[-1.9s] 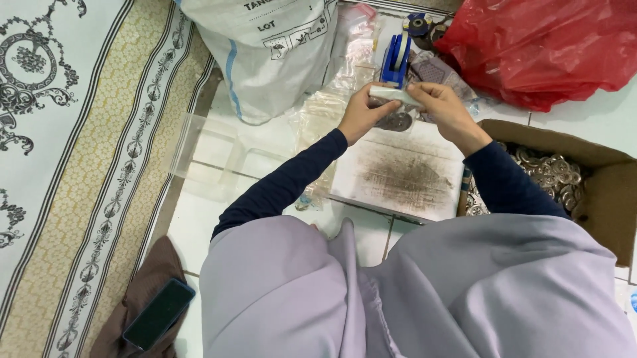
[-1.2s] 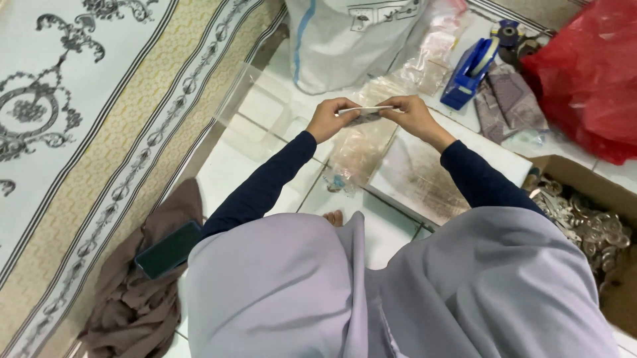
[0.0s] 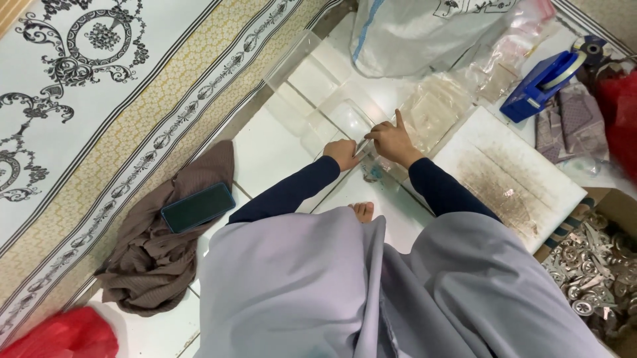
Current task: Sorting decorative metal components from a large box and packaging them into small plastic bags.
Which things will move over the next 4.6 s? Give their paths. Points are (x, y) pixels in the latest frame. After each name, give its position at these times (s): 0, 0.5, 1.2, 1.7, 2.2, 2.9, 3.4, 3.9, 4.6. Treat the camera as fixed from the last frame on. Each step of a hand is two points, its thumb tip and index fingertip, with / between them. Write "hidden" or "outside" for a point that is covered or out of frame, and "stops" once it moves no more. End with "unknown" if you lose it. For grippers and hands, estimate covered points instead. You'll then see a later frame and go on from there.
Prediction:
small plastic bag of metal parts: (361, 146) (362, 150) hidden hidden (391, 152) stops
left hand: (355, 158)/(350, 157) (361, 162)/(353, 157) (417, 152)/(413, 126) (526, 217)/(541, 198) (546, 238)/(565, 232) (534, 243)/(537, 231) (533, 224)/(530, 219) (549, 224)/(546, 228) (541, 241)/(557, 243)
right hand: (376, 139)/(369, 139) (369, 152)/(370, 139) (419, 148)/(429, 132) (572, 235)/(605, 219) (552, 259)/(587, 249) (556, 263)/(566, 251) (564, 275)/(578, 260) (571, 279)/(588, 274) (562, 266)/(565, 254)

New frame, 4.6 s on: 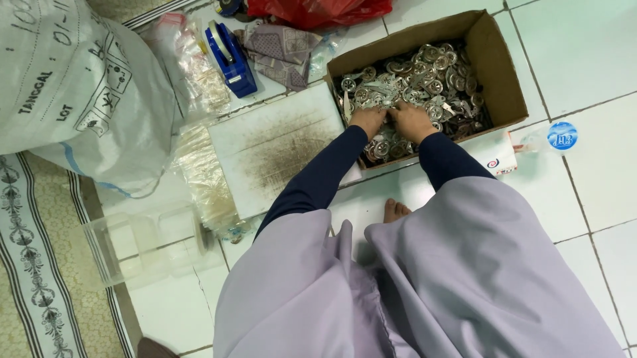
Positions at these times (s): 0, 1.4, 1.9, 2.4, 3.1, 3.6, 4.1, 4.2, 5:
round silver metal ornament: hidden hidden (319, 135) (327, 148) stops
round silver metal ornament: hidden hidden hidden hidden (297, 132) (291, 137) stops
left hand: (373, 121)/(381, 109) (330, 106)/(333, 98) (302, 134)/(299, 123) (303, 140)/(297, 134) (287, 129)/(292, 130) (289, 139)/(295, 136) (290, 143)/(290, 138) (290, 144)/(291, 139) (286, 140)/(291, 137)
right hand: (398, 121)/(391, 111) (341, 113)/(341, 102) (327, 133)/(326, 127) (328, 142)/(322, 129) (301, 136)/(305, 130) (293, 143)/(285, 127) (290, 157)/(285, 133) stops

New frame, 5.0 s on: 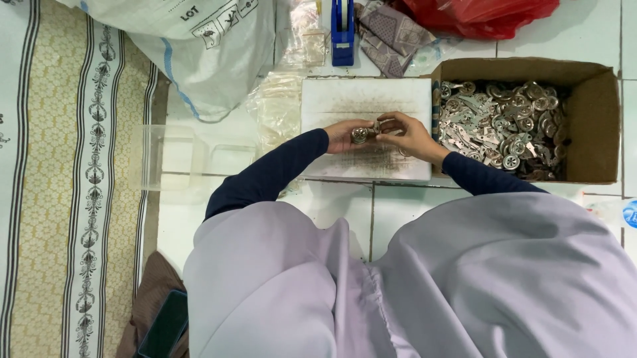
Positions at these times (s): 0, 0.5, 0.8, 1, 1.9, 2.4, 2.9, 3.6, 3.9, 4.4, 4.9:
round silver metal ornament: (377, 126) (395, 136) (387, 143) (382, 146) stops
round silver metal ornament: hidden hidden hidden hidden (384, 115) (387, 121) (388, 124) (388, 129) stops
round silver metal ornament: hidden hidden hidden hidden hidden hidden hidden (345, 117) (361, 127) (362, 131) (364, 135)
round silver metal ornament: hidden hidden hidden hidden hidden hidden hidden (367, 121) (384, 108) (398, 116) (409, 124)
round silver metal ornament: hidden hidden hidden hidden hidden hidden hidden (366, 117) (384, 103) (396, 112) (379, 111)
left hand: (373, 125)/(374, 125) (365, 139)/(364, 130) (367, 150)/(364, 143) (369, 150)/(365, 144) (370, 114)/(370, 105) (354, 114)/(359, 105) (373, 119)/(369, 114) (345, 114)/(354, 106) (360, 126)/(361, 119) (383, 116)/(384, 110) (374, 112)/(373, 107)
right hand: (377, 139)/(379, 118) (391, 139)/(392, 129) (385, 150)/(385, 141) (380, 150)/(380, 143) (371, 124)/(377, 107) (391, 122)/(395, 118) (383, 109)/(379, 107) (370, 119)/(370, 125) (385, 105)/(386, 99) (401, 113)/(401, 106) (414, 122)/(414, 118)

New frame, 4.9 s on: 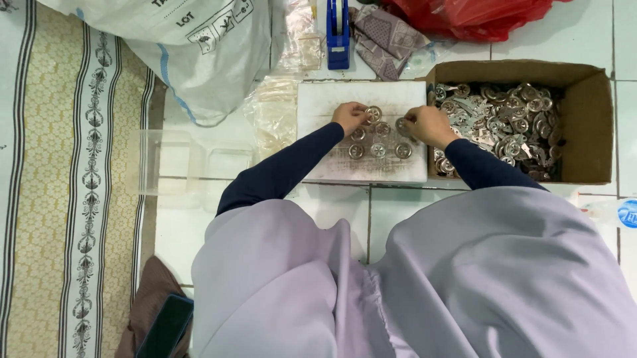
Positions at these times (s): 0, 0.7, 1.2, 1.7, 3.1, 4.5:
round silver metal ornament: (373, 114) (361, 116) (361, 119) stops
left hand: (368, 115)/(367, 110) (359, 116)/(355, 113) (391, 112)/(391, 102) (441, 147)/(439, 146) (431, 149)/(429, 149) (467, 124)/(459, 124)
right hand: (407, 124)/(408, 121) (408, 113)/(414, 105) (460, 111)/(475, 99) (468, 166)/(466, 139) (458, 176)/(448, 156) (483, 129)/(484, 125)

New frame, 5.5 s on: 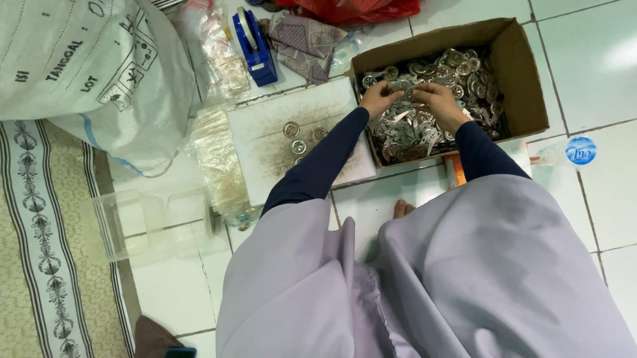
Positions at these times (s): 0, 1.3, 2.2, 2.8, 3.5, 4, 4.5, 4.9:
round silver metal ornament: hidden (373, 85) (324, 114) (313, 112) (315, 120) stops
round silver metal ornament: hidden hidden hidden (347, 88) (338, 86) (336, 91) (334, 98) (334, 98)
round silver metal ornament: hidden hidden hidden hidden (316, 68) (367, 77) hidden hidden
left hand: (401, 93)/(392, 97) (378, 88)/(374, 84) (328, 112)/(324, 112) (322, 104)/(317, 99) (318, 72)/(314, 61) (371, 86)/(359, 69) (388, 149)/(382, 152) (356, 130)/(357, 117)
right hand: (413, 91)/(413, 88) (404, 87)/(406, 88) (347, 97)/(343, 90) (348, 91)/(345, 86) (338, 84)/(337, 71) (374, 78)/(370, 74) (404, 118)/(407, 105) (356, 117)/(355, 102)

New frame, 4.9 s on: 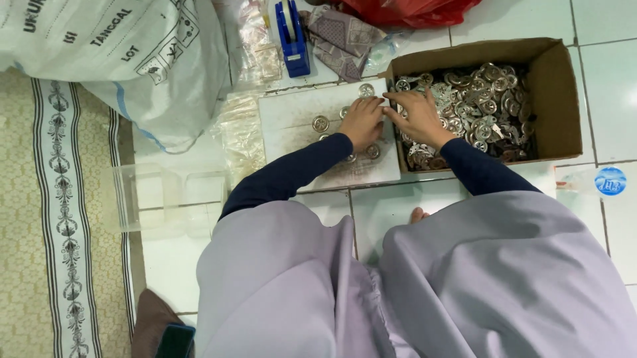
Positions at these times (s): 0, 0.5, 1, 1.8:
left hand: (380, 123)/(383, 109) (345, 136)/(340, 105) (333, 125)/(340, 103) (336, 128)/(344, 105)
right hand: (384, 107)/(384, 94) (357, 128)/(363, 100) (376, 108)/(370, 91) (351, 112)/(341, 97)

